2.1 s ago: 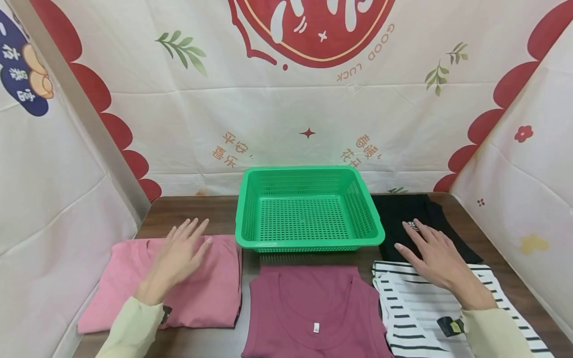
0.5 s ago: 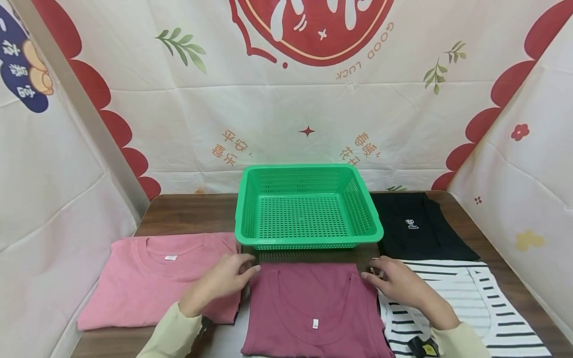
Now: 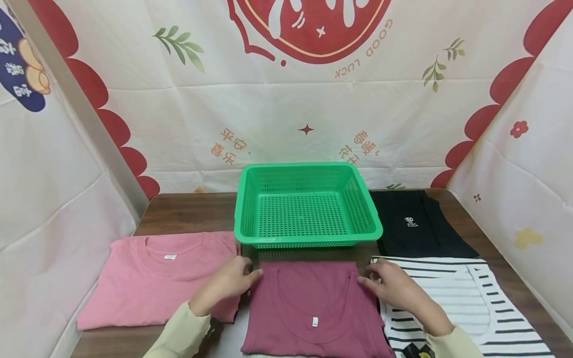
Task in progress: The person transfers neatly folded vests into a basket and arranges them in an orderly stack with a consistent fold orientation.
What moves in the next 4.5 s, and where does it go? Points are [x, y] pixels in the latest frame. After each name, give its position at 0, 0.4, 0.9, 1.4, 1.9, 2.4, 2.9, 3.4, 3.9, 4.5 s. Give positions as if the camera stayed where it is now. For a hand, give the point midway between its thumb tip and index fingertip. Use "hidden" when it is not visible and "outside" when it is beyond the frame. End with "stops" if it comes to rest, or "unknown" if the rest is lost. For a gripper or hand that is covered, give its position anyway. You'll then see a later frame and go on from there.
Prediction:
folded maroon vest: [314, 308] [314, 308] [314, 308] [314, 308] [314, 307] [314, 307] [314, 306] [313, 305] [315, 294] [321, 281]
left hand: [266, 275] [270, 284] [273, 284] [275, 279] [276, 279] [277, 284] [279, 287] [279, 285] [281, 279] [279, 268]
right hand: [369, 280] [367, 290] [364, 292] [360, 288] [359, 288] [359, 288] [356, 290] [355, 288] [357, 274] [372, 262]

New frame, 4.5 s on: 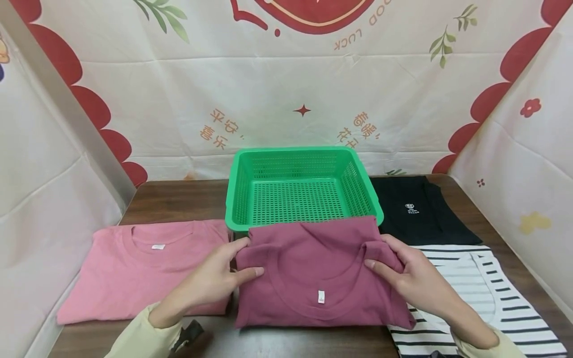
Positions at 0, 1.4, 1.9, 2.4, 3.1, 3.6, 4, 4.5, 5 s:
folded maroon vest: [319, 273] [313, 212] [309, 201] [308, 199] [302, 194] [302, 188] [302, 187] [302, 188] [302, 191]
left hand: [273, 260] [263, 205] [263, 191] [266, 183] [265, 174] [265, 168] [265, 166] [266, 167] [267, 170]
right hand: [374, 253] [371, 192] [363, 179] [358, 179] [353, 180] [354, 175] [353, 172] [351, 175] [349, 176]

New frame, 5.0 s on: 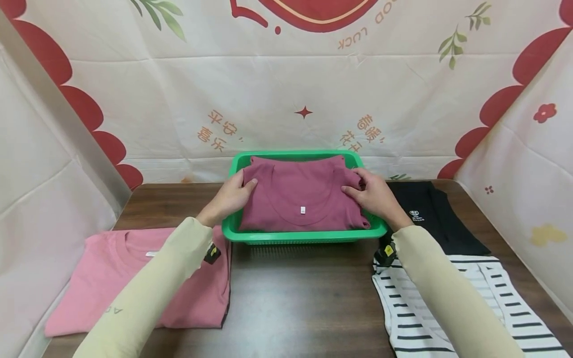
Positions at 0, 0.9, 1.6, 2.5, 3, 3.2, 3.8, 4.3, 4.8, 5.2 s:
folded maroon vest: [303, 197] [303, 204] [299, 206] stops
left hand: [266, 174] [273, 190] [270, 184] [273, 191] [272, 193] [265, 194] [231, 200] [209, 212] [174, 223] [147, 235]
right hand: [352, 181] [349, 189] [349, 187] [352, 192] [352, 194] [349, 194] [338, 200] [310, 216] [285, 232] [261, 255]

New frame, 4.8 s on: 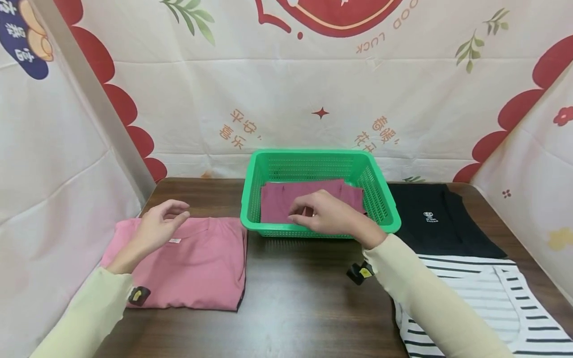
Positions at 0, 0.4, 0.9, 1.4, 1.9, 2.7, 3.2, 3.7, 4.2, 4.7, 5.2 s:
left hand: [199, 210] [175, 218] [158, 226] [140, 235] [135, 251] stops
right hand: [299, 221] [276, 241] [257, 256] [251, 258] [256, 256] [251, 256] [250, 253] [239, 249] [236, 252] [234, 245] [233, 244]

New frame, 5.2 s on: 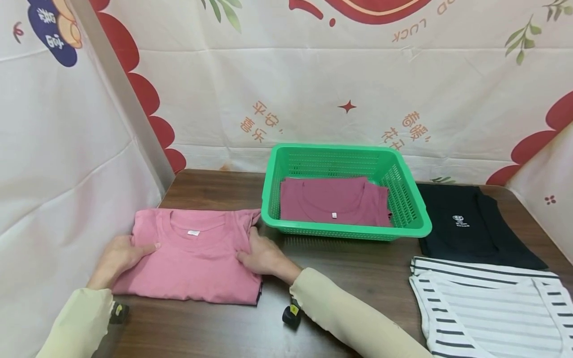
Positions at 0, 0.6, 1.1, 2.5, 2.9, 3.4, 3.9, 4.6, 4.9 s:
folded pink shirt: [192, 256] [191, 255] [189, 254] [193, 230] [196, 222] [205, 216] [215, 209] [233, 202] [240, 199]
left hand: [157, 246] [154, 241] [151, 240] [152, 217] [153, 211] [160, 206] [168, 201] [184, 196] [190, 193]
right hand: [252, 241] [253, 242] [248, 238] [252, 218] [258, 210] [271, 204] [284, 197] [306, 184] [314, 180]

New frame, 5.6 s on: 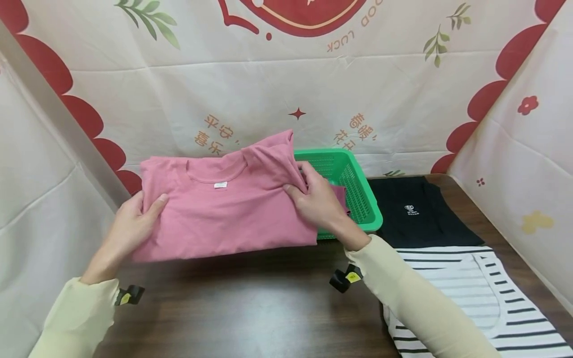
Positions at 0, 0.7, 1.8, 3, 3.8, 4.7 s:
folded pink shirt: [224, 207] [251, 198] [283, 188] [299, 192] [298, 195] [297, 197]
left hand: [171, 201] [201, 190] [233, 179] [255, 183] stops
right hand: [294, 176] [323, 167] [350, 159] [359, 165] [356, 173] [354, 174]

